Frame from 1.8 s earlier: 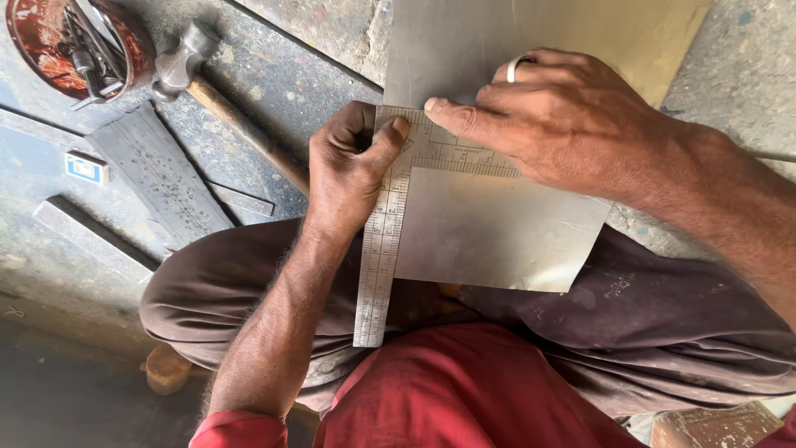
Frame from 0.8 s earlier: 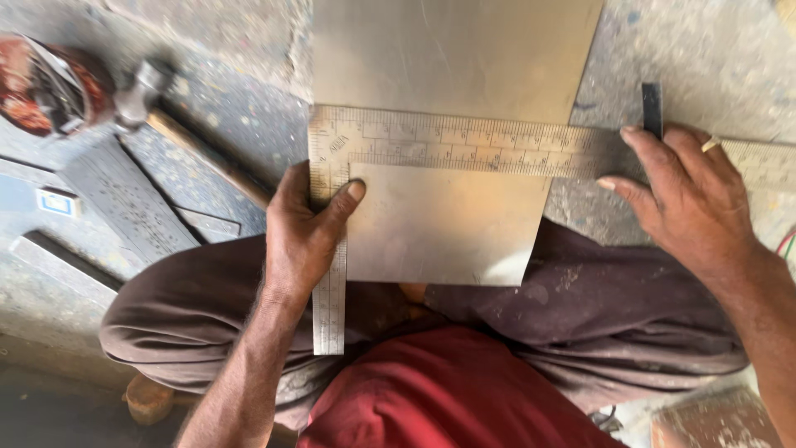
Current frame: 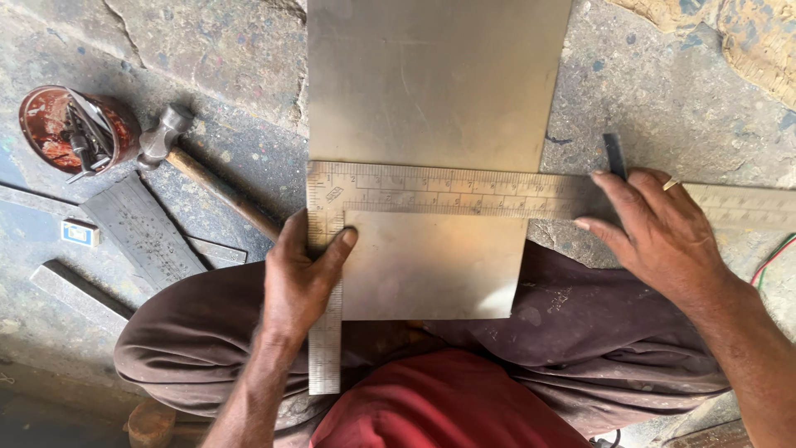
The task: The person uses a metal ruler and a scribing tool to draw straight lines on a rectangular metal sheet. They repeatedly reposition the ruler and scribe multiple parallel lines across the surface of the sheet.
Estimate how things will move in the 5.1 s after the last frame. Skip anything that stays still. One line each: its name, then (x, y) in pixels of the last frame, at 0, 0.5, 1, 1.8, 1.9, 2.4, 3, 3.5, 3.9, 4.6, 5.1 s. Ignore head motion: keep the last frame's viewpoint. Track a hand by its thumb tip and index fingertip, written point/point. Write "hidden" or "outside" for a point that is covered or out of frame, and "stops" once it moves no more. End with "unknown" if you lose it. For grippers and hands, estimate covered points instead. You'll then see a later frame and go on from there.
steel L-shaped square ruler: (460, 192) (463, 193) (478, 188) (353, 315) (351, 318) (482, 172) (478, 206) (506, 205) (548, 135) (626, 117) (481, 153)
flat dark metal scribing tool: (614, 159) (632, 89) (446, 92) (6, 97) (70, 49) (654, 138) (651, 184) (690, 200) outside outside (654, 199)
left hand: (349, 236)/(335, 223) (353, 226)/(337, 199) (376, 216)/(343, 179) (394, 201)/(362, 159) (392, 202)/(355, 147) (382, 202)/(340, 132) (364, 243)/(322, 182) (375, 234)/(342, 171) (398, 113)/(389, 35) (439, 78)/(418, 4) (327, 130)/(300, 53)
right hand: (584, 233)/(605, 176) (625, 125)/(615, 117) outside (70, 112)/(62, 94) (138, 105)/(109, 84) (614, 229)/(637, 158) (618, 258)/(646, 202) (635, 267)/(678, 220) (705, 233)/(793, 202) (783, 271)/outside (628, 268)/(654, 213)

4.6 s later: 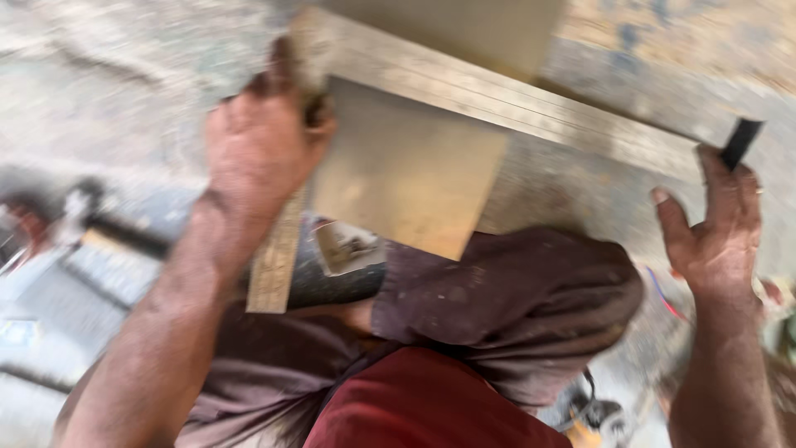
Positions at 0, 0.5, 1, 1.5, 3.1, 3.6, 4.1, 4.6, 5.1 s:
steel L-shaped square ruler: (479, 97) (373, 160) (365, 137) (372, 115) (389, 84) (387, 75) (388, 75) (387, 71) (381, 72)
flat dark metal scribing tool: (739, 144) (547, 160) (533, 160) (544, 147) hidden (576, 123) (574, 120) (572, 118) (555, 116)
left hand: (310, 105)/(268, 48) (221, 175)/(172, 115) (252, 120)/(232, 58) (268, 105)/(246, 29) (247, 45)/(234, 23) (219, 54)/(210, 1) (216, 57)/(207, 10) (228, 59)/outside (227, 56)/outside
right hand: (664, 193)/(715, 150) (546, 227)/(552, 172) (527, 224)/(533, 172) (527, 211)/(536, 161) (528, 177)/(545, 141) (528, 175)/(556, 128) (526, 167)/(543, 106) (524, 174)/(554, 123) (519, 178)/(545, 125)

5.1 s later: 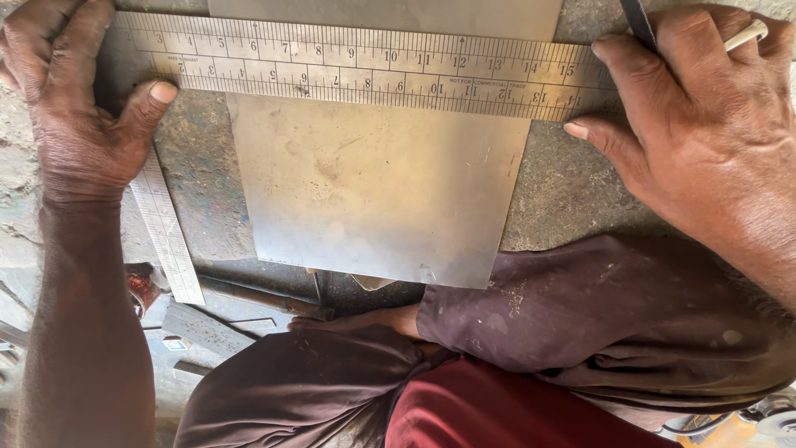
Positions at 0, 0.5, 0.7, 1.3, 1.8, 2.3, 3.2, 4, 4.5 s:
steel L-shaped square ruler: (336, 63) (338, 63) (355, 63) (335, 55) (332, 56) (328, 55) (324, 62) (375, 59) (387, 63)
flat dark metal scribing tool: (639, 22) (624, 16) (636, 11) outside outside outside (630, 3) stops
left hand: (178, 110)/(106, 16) (187, 100)/(115, 7) (197, 93)/outside (209, 97)/(131, 6) (210, 98)/(130, 4) (208, 94)/(130, 2) (266, 52)/(239, 21) (375, 74)/(340, 23) (373, 74)/(344, 14)
right hand: (584, 141)/(618, 46) (595, 142)/(630, 54) (584, 120)/(606, 46) (593, 108)/(617, 44) (589, 112)/(609, 46) (595, 115)/(612, 50) (589, 133)/(627, 43) stops

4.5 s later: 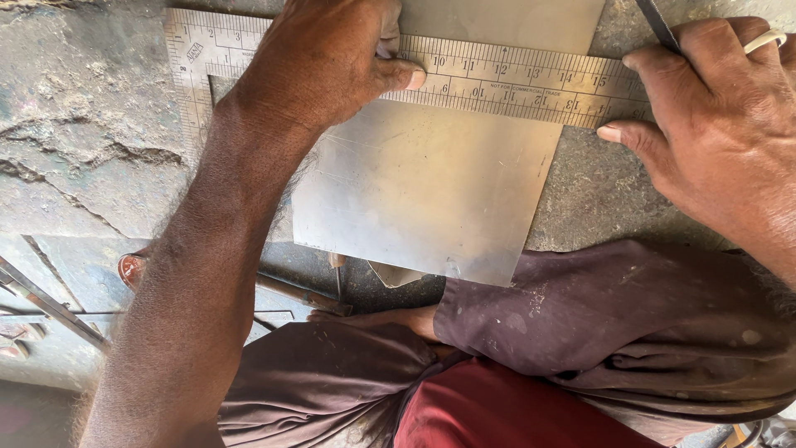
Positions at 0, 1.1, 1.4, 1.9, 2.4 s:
steel L-shaped square ruler: (429, 71) (392, 71) (388, 74) (408, 66) (450, 52)
flat dark metal scribing tool: (658, 22) (669, 22) (671, 23) (672, 23) (391, 145)
left hand: (415, 80)/(394, 26) (332, 51)/(385, 56) (335, 55)/(387, 57) (342, 86)/(384, 73) (356, 39)/(399, 36)
right hand: (612, 146)/(647, 62) (615, 137)/(646, 65) (616, 136)/(643, 66) (626, 121)/(657, 59) (419, 136)/(397, 118)

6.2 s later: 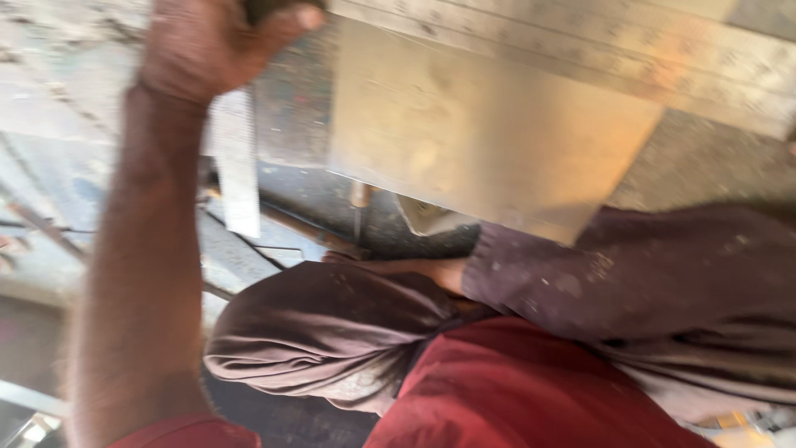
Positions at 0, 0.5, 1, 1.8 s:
steel L-shaped square ruler: (498, 25) (493, 25) (489, 25) (460, 28)

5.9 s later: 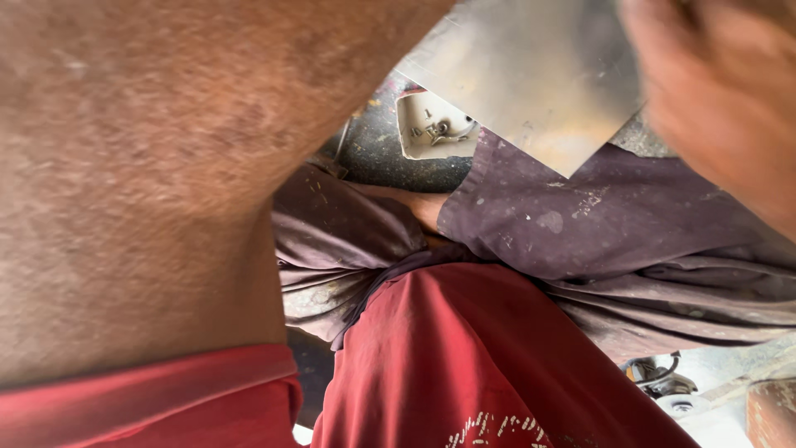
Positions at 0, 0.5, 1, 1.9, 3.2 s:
steel L-shaped square ruler: hidden (691, 17) outside outside outside
rectangular metal sheet: (535, 62) (535, 62) (535, 62) outside (546, 17)
right hand: (675, 65)/(646, 40) outside (754, 128)/outside outside (774, 116)/outside

